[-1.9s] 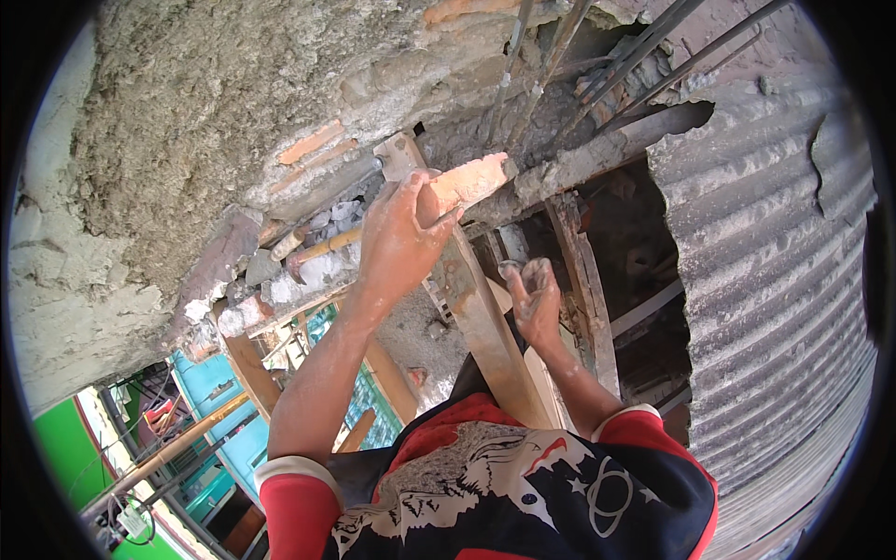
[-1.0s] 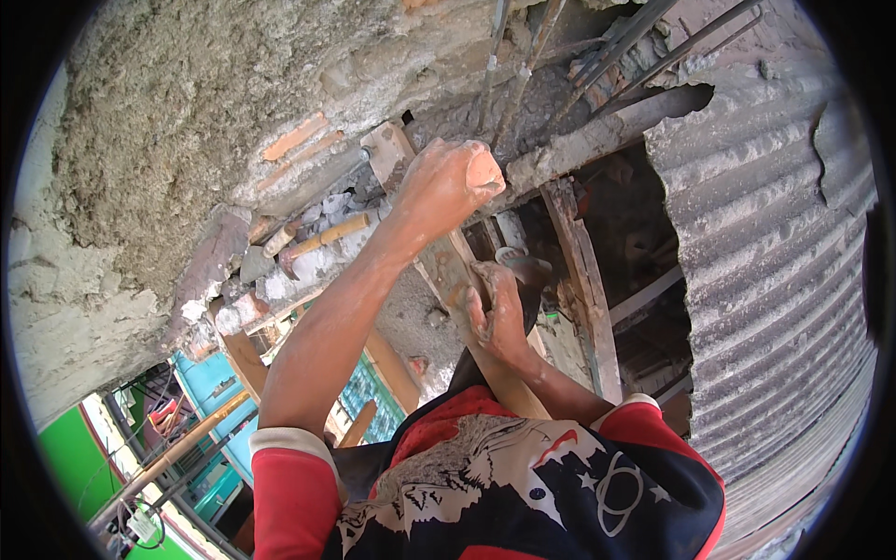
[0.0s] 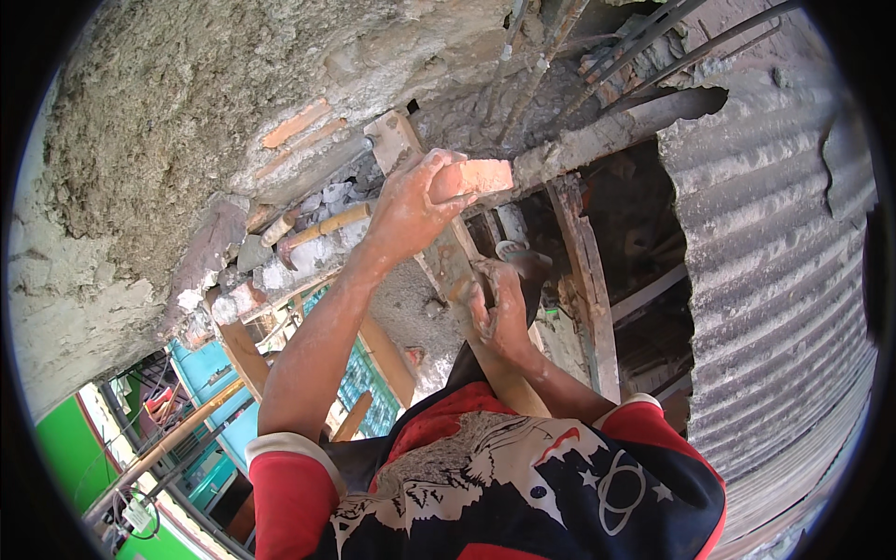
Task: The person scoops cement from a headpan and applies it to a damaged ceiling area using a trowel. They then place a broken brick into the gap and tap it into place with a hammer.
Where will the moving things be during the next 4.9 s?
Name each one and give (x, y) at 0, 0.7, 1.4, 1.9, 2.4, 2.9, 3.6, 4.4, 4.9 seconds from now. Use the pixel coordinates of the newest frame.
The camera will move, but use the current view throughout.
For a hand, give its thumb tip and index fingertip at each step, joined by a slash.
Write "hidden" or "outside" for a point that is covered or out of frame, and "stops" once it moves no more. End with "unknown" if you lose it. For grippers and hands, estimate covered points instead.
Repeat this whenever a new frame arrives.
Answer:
red clay brick: (472, 179) (476, 177) (479, 178) (307, 212) (317, 365) (353, 375) (368, 380) (373, 375) (368, 372)
claw hammer with wooden handle: (319, 230) (319, 230) (319, 230) (310, 234) (303, 238) (307, 253) (506, 184) stops
left hand: (470, 199)/(457, 159) (468, 203)/(454, 159) (477, 204)/(465, 158) (295, 256)/(271, 233) (316, 384)/(310, 382) (351, 389)/(346, 399) (364, 393)/(356, 406) (370, 390)/(359, 392) (368, 389)/(352, 386)
right hand: (481, 291)/(482, 267) (480, 287)/(483, 267) (480, 287)/(482, 265) (497, 259)/(498, 250) (346, 225)/(339, 211) (337, 256)/(354, 241) (518, 226)/(531, 209) (516, 217)/(522, 212) (504, 204)/(508, 212)

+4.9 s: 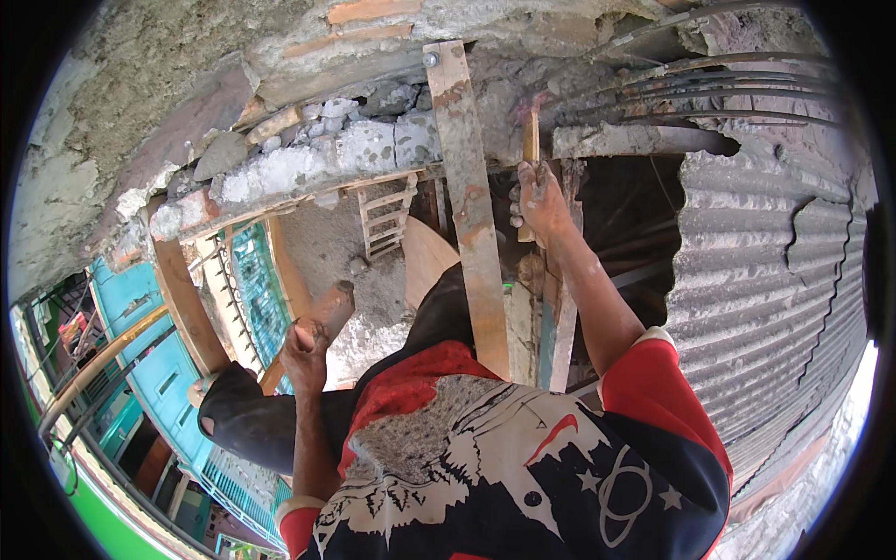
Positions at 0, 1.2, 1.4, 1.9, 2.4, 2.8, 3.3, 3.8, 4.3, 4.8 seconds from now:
red clay brick: (326, 315) (440, 291) (530, 278) (537, 285) (543, 282) (542, 285) (546, 279) (542, 284) stops
claw hammer with wooden handle: (532, 144) (525, 136) (521, 125) (514, 127) (518, 131) (528, 154) (522, 128) (529, 154) (525, 123) (531, 155)
left hand: (325, 335)/(305, 330) (444, 316)/(410, 271) (531, 299)/(509, 250) (531, 300)/(538, 267) stops
right hand: (520, 167)/(518, 176) (539, 171)/(548, 159) (544, 165)/(547, 161) (543, 172)/(539, 160) (533, 163)/(535, 166) (541, 201)/(541, 191) (543, 178)/(547, 163) (541, 202)/(542, 202) (562, 175)/(558, 151) (550, 209)/(549, 202)

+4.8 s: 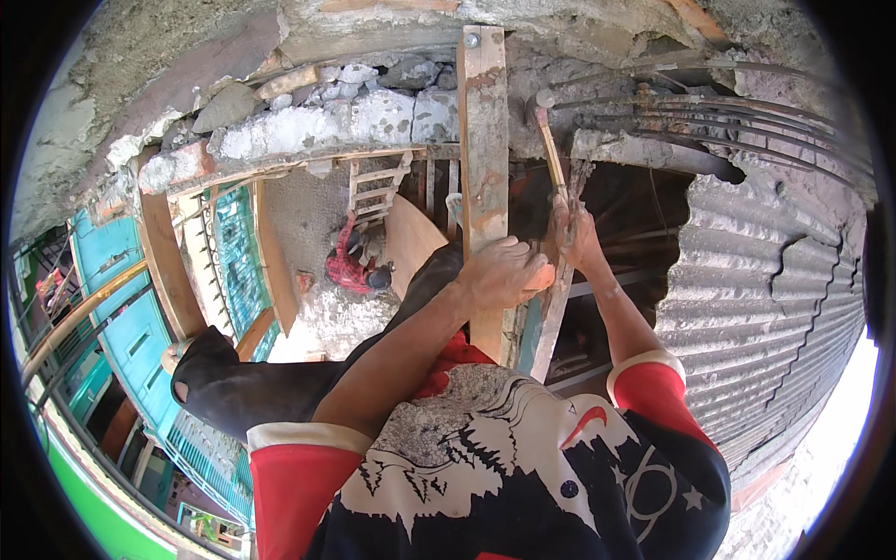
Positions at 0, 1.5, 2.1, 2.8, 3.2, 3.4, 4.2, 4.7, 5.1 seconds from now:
claw hammer with wooden handle: (552, 151) (548, 169) (553, 159) (544, 182) (552, 157) (545, 183) (528, 191) (517, 187) (541, 169)
left hand: (533, 291)/(539, 263) (528, 299)/(532, 267) (530, 292)/(539, 264) (528, 294)/(534, 266) (532, 295)/(536, 268) (525, 299)/(536, 266) (525, 304)/(535, 272) (525, 309)/(533, 277) (527, 302)/(536, 272)
right hand: (559, 206)/(557, 200) (542, 212)/(544, 206) (559, 219)/(561, 204) (538, 220)/(542, 216) (556, 220)/(564, 211) (541, 225)/(547, 218) (517, 219)/(523, 214) (500, 208)/(510, 197) (532, 195)/(533, 190)

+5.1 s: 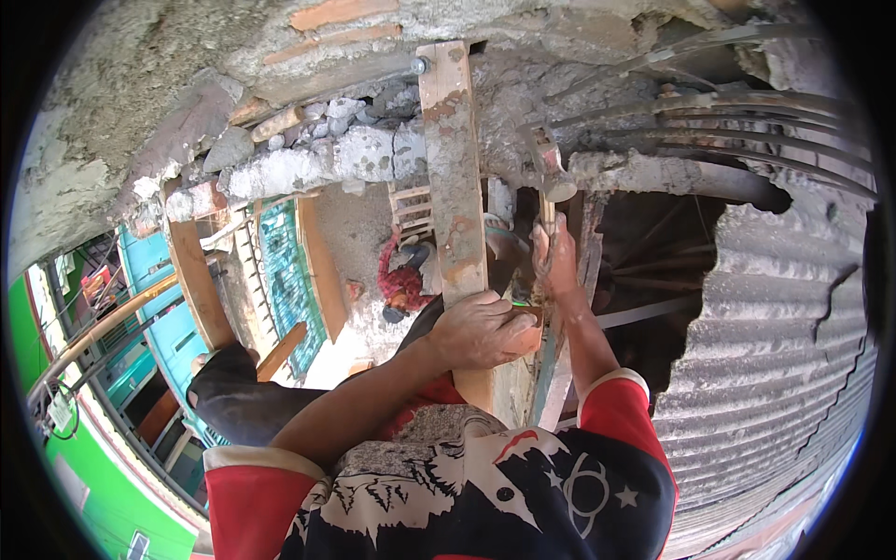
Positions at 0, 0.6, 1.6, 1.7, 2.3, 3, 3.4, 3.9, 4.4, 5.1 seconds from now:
red clay brick: (525, 330) (491, 149) (526, 163) (526, 162) (550, 148) (548, 148) (543, 155) (557, 148) (572, 144) (566, 143)
claw hammer with wooden handle: (550, 196) (693, 276) (625, 232) (625, 236) (477, 298) (426, 305) (413, 305) (417, 299) (417, 292) (418, 285)
left hand: (520, 351)/(530, 320) (493, 192)/(477, 128) (503, 182)/(528, 139) (504, 181)/(528, 138) (522, 167)/(534, 118) (522, 151)/(538, 105) (527, 164)/(555, 117) (526, 168)/(576, 120) (554, 171)/(571, 118) (544, 154)/(541, 100)
right hand: (539, 227)/(543, 220) (622, 295)/(622, 276) (580, 279)/(578, 276) (578, 280)/(576, 277) (475, 318)/(482, 311) (459, 331)/(474, 315) stops

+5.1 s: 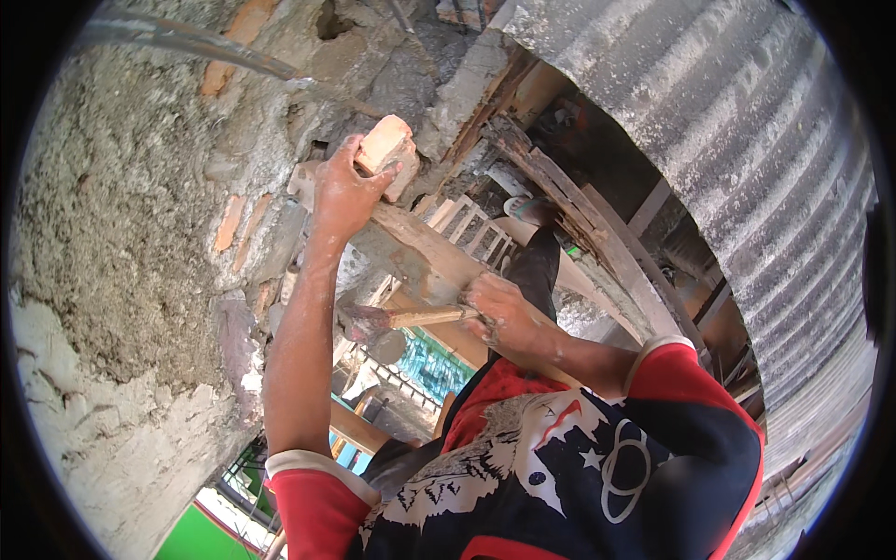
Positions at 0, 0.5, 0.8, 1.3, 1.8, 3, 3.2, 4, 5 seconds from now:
red clay brick: (388, 151) (296, 217) (325, 206) (333, 203) (338, 190) (351, 143) (351, 143) (339, 133) (402, 160)
claw hammer with wooden handle: (410, 318) (435, 228) (410, 216) (427, 199) (371, 211) (448, 164) (474, 227) (498, 273) (499, 282)
small broken brick fragment: hidden hidden hidden hidden hidden (331, 239) (311, 241) stops
left hand: (394, 168)/(362, 141) (295, 236)/(292, 234) (322, 226)/(320, 224) (306, 230)/(316, 224) (306, 232)/(328, 217) (305, 254)/(320, 242) (303, 246)/(310, 251) (370, 154)/(306, 136) (410, 182)/(389, 150)
right hand: (467, 323)/(472, 306) (455, 289)/(459, 266) (447, 261)/(448, 246) (456, 248)/(465, 233) (416, 256)/(420, 229) (459, 242)/(461, 224) (485, 288)/(484, 273) (494, 327)/(496, 312) (494, 329)/(497, 313)

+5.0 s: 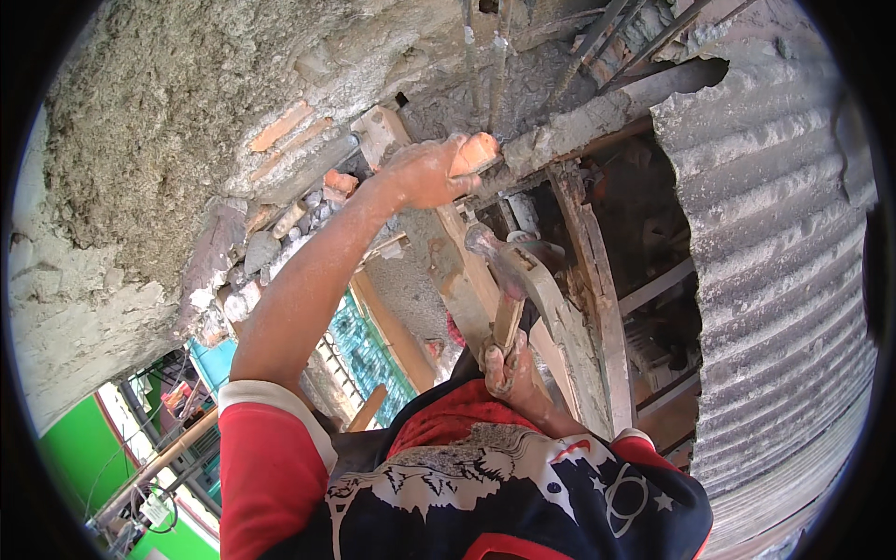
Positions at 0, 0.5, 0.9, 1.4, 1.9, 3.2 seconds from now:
claw hammer with wooden handle: (508, 308) (512, 310) (513, 307) (529, 203) (537, 203) (549, 182)
left hand: (471, 179)/(463, 139) (466, 191)/(471, 142) (464, 194)/(466, 148) (454, 175)/(455, 133) (463, 175)/(460, 140) (454, 166)/(451, 148)
right hand: (487, 349)/(494, 335) (488, 353)/(492, 339) (491, 350)/(496, 335) (552, 266)/(558, 233) (554, 272)/(562, 235) (560, 247)/(569, 208)

